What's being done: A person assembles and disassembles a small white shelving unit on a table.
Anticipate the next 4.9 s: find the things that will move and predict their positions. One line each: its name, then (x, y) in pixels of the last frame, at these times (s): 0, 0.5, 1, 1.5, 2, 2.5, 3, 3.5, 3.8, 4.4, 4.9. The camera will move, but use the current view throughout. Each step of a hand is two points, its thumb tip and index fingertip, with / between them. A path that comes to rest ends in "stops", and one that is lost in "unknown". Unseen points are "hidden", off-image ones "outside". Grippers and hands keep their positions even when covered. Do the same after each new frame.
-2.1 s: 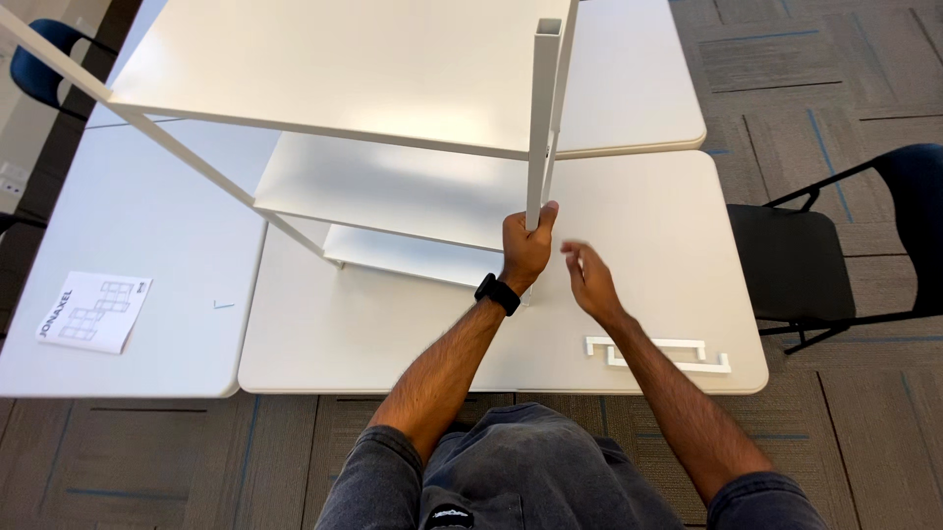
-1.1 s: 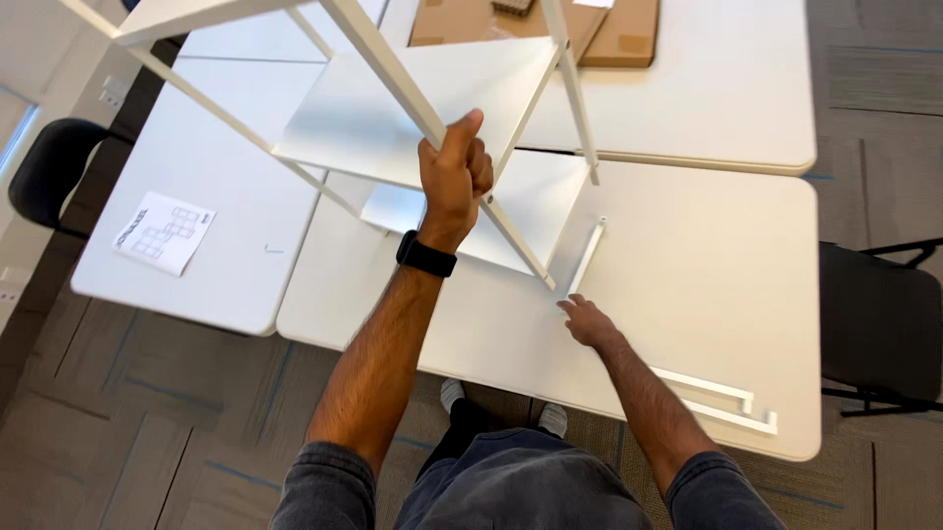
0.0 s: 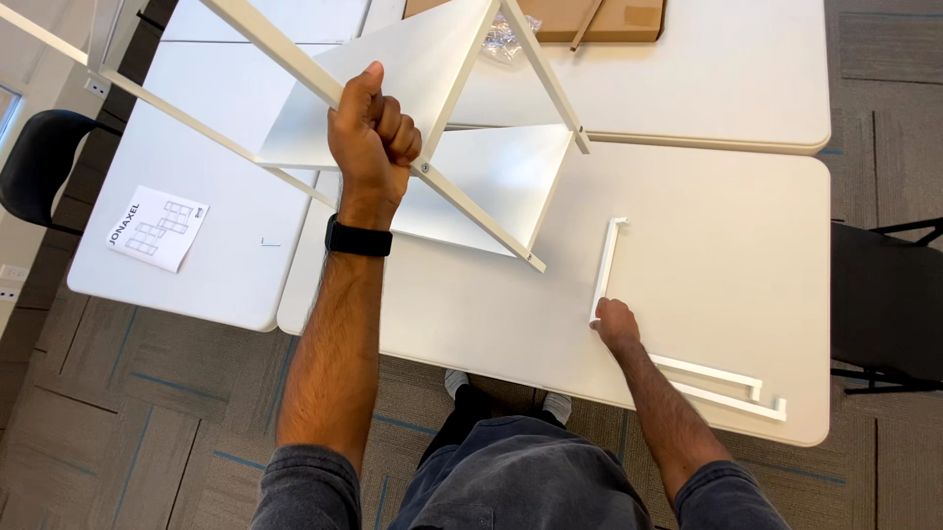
white metal shelving unit: (361, 103) (400, 114) (411, 118) (413, 123) (424, 129) (452, 133) (472, 147) (476, 150) (476, 150) (439, 124) (439, 116)
white U-shaped end bar: (606, 269) (666, 301) (711, 325) (706, 337) (705, 356) (714, 357) stops
white U-shaped end bar: (391, 234) (391, 234) (391, 234) (391, 234) (391, 234) (391, 234) (391, 234) (391, 234) (391, 234) (391, 234) (385, 187)
left hand: (381, 70)/(356, 128) (387, 81)/(366, 136) (398, 93)/(371, 149) (405, 99)/(376, 155) (450, 122)/(425, 169) (589, 169)/(589, 201) (646, 197)/(636, 234) (556, 236)/(550, 223) (425, 266)/(423, 263) (416, 255)/(415, 251) (419, 243)/(419, 237)
right hand: (594, 324)/(600, 317) (698, 339)/(704, 325) (778, 364)/(758, 355) (704, 342)/(690, 324) (704, 362)/(692, 347) (682, 362)/(680, 348) (687, 361)/(683, 349) (570, 297)/(570, 299) (400, 211)/(402, 209) (272, 108)/(297, 128) (284, 71)/(335, 96)

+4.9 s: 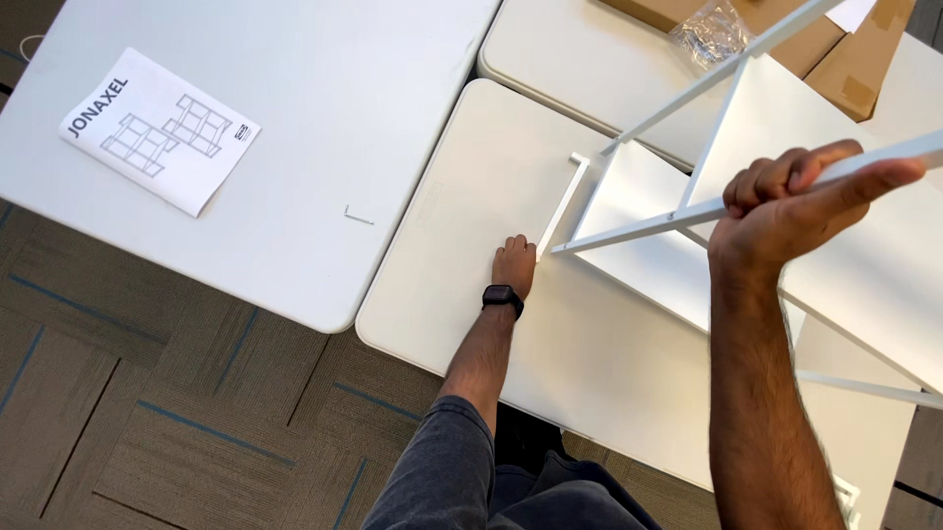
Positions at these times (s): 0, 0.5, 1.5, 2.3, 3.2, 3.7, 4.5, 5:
white metal shelving unit: (818, 221) (798, 223) (852, 260) stops
white U-shaped end bar: (846, 487) (846, 487) (846, 487) (846, 487) (846, 487) (849, 482) (872, 492) (910, 529)
white U-shaped end bar: (561, 206) (515, 207) (664, 450) outside outside outside outside outside
white U-shaped end bar: (829, 496) (829, 496) (829, 496) (829, 496) (829, 496) (837, 492) (868, 508) outside
white U-shaped end bar: outside outside outside outside outside (866, 529) outside outside
left hand: (530, 259)/(532, 251) (490, 259)/(501, 251) (608, 470)/(590, 448) outside outside outside outside (747, 522)/(745, 501)
right hand: (903, 187)/(802, 189) (805, 217)/(732, 224) (683, 423)/(657, 393) (838, 522)/(835, 505) (778, 484)/(796, 459) (742, 452)/(746, 428) (767, 468)/(778, 444) (813, 466)/(828, 441)

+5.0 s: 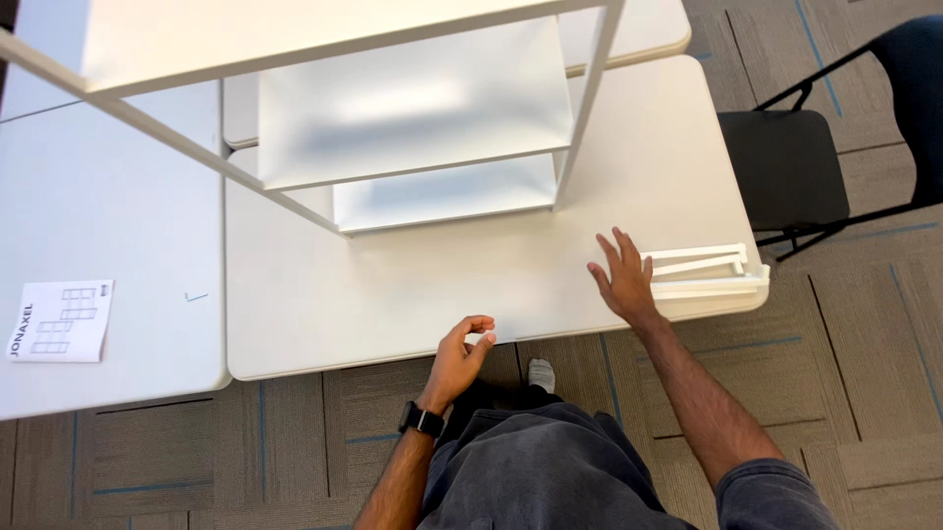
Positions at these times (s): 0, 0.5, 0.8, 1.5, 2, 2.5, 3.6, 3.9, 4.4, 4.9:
white metal shelving unit: (405, 88) (411, 84) (410, 75) (400, 46) (334, 95) (364, 106) (387, 113) (338, 178) stops
left hand: (491, 336)/(492, 322) (302, 253)/(284, 233) (163, 124)/(131, 106) outside outside (488, 42)/(465, 56) (510, 98)/(497, 101) (427, 159)/(410, 133) (261, 375)/(263, 387) (222, 368)/(225, 370)
right hand: (591, 262)/(598, 235) (609, 84)/(576, 93) (628, 62)/(582, 107) (624, 108)/(577, 124) (544, 194)/(548, 195) (546, 181)/(554, 179) (549, 174)/(546, 170) (562, 193)/(556, 184) (447, 234)/(434, 230) (301, 305)/(301, 304)

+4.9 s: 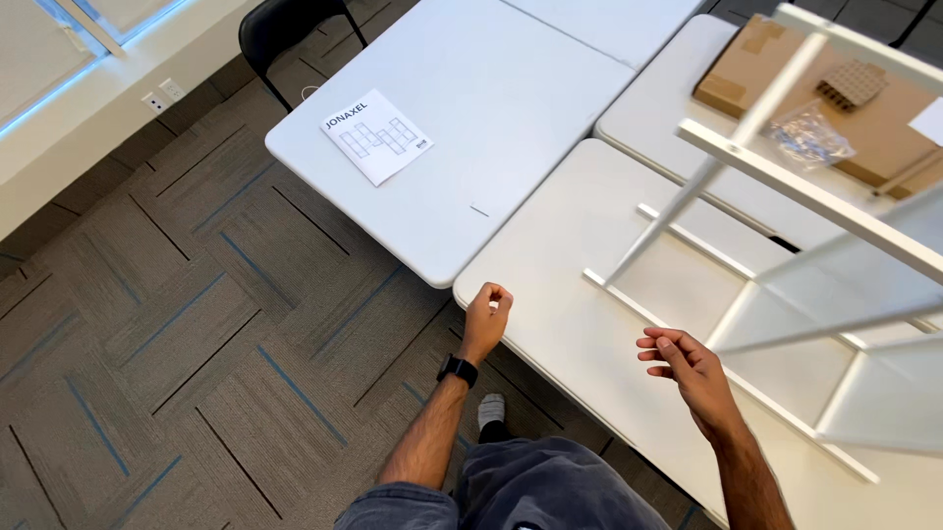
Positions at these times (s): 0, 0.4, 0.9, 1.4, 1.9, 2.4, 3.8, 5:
small metal Allen key: (479, 211) (479, 211) (483, 218) (484, 217) (513, 233) (604, 283) outside outside
left hand: (508, 298)/(506, 300) (479, 233)/(484, 228) (477, 216)/(479, 213) (470, 214)/(477, 213) (500, 240)/(509, 237) (599, 292)/(599, 296) outside outside
right hand: (662, 338)/(647, 330) (573, 288)/(563, 288) (570, 273)/(561, 274) (583, 275)/(573, 276) (599, 284)/(590, 284) (607, 289)/(607, 290) outside outside

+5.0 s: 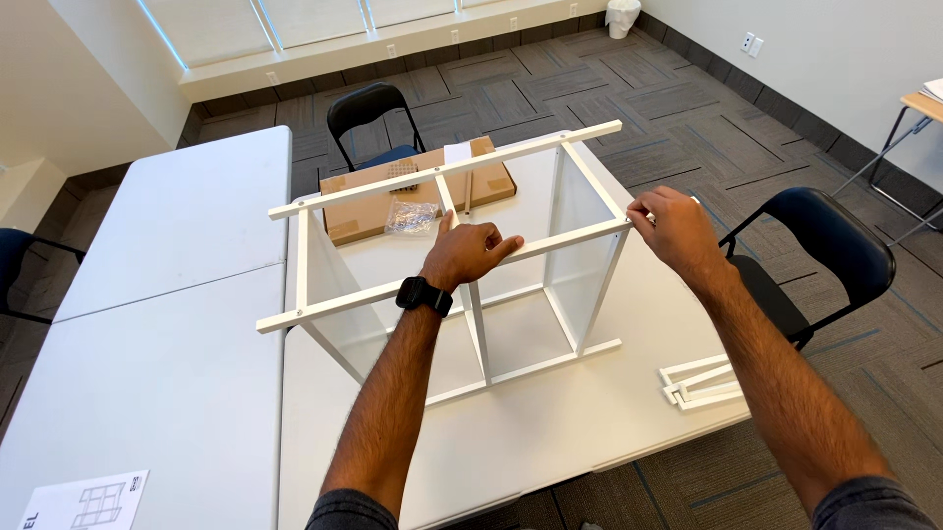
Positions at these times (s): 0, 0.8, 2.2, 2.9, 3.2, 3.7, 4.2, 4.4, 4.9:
left hand: (523, 238)/(499, 252) (523, 237)/(499, 252) (528, 256)/(495, 271) stops
right hand: (631, 215)/(634, 211) (634, 221)/(635, 214) (640, 228)/(635, 214) (643, 230)/(632, 216) (648, 228)/(634, 213) (633, 203)/(618, 209) (612, 234)/(595, 230) (613, 245)/(597, 235) (624, 252)/(645, 259)

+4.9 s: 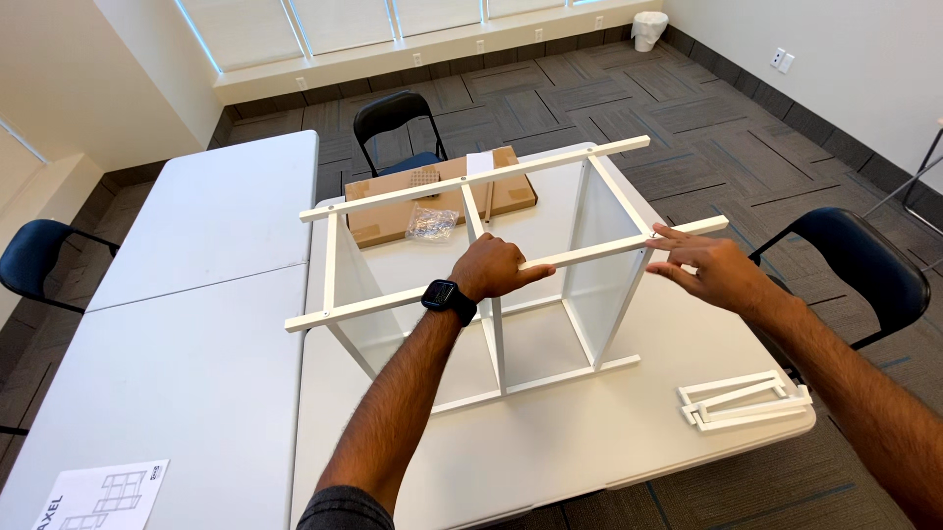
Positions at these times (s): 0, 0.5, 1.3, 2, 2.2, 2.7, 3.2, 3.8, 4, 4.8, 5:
left hand: (554, 269)/(514, 285) (554, 270)/(498, 275) (552, 269)/(510, 286) (550, 271)/(495, 278) (551, 271)/(494, 281) (550, 271)/(509, 287) stops
right hand: (649, 268)/(671, 276) (683, 235)/(666, 221) (602, 230)/(605, 219) (659, 285)/(681, 229) (665, 250)/(688, 213) (598, 225)/(614, 209) (626, 296)/(642, 246) (604, 203)/(625, 196) (571, 236)/(595, 212) (602, 184)/(624, 193) (575, 218)/(606, 192)

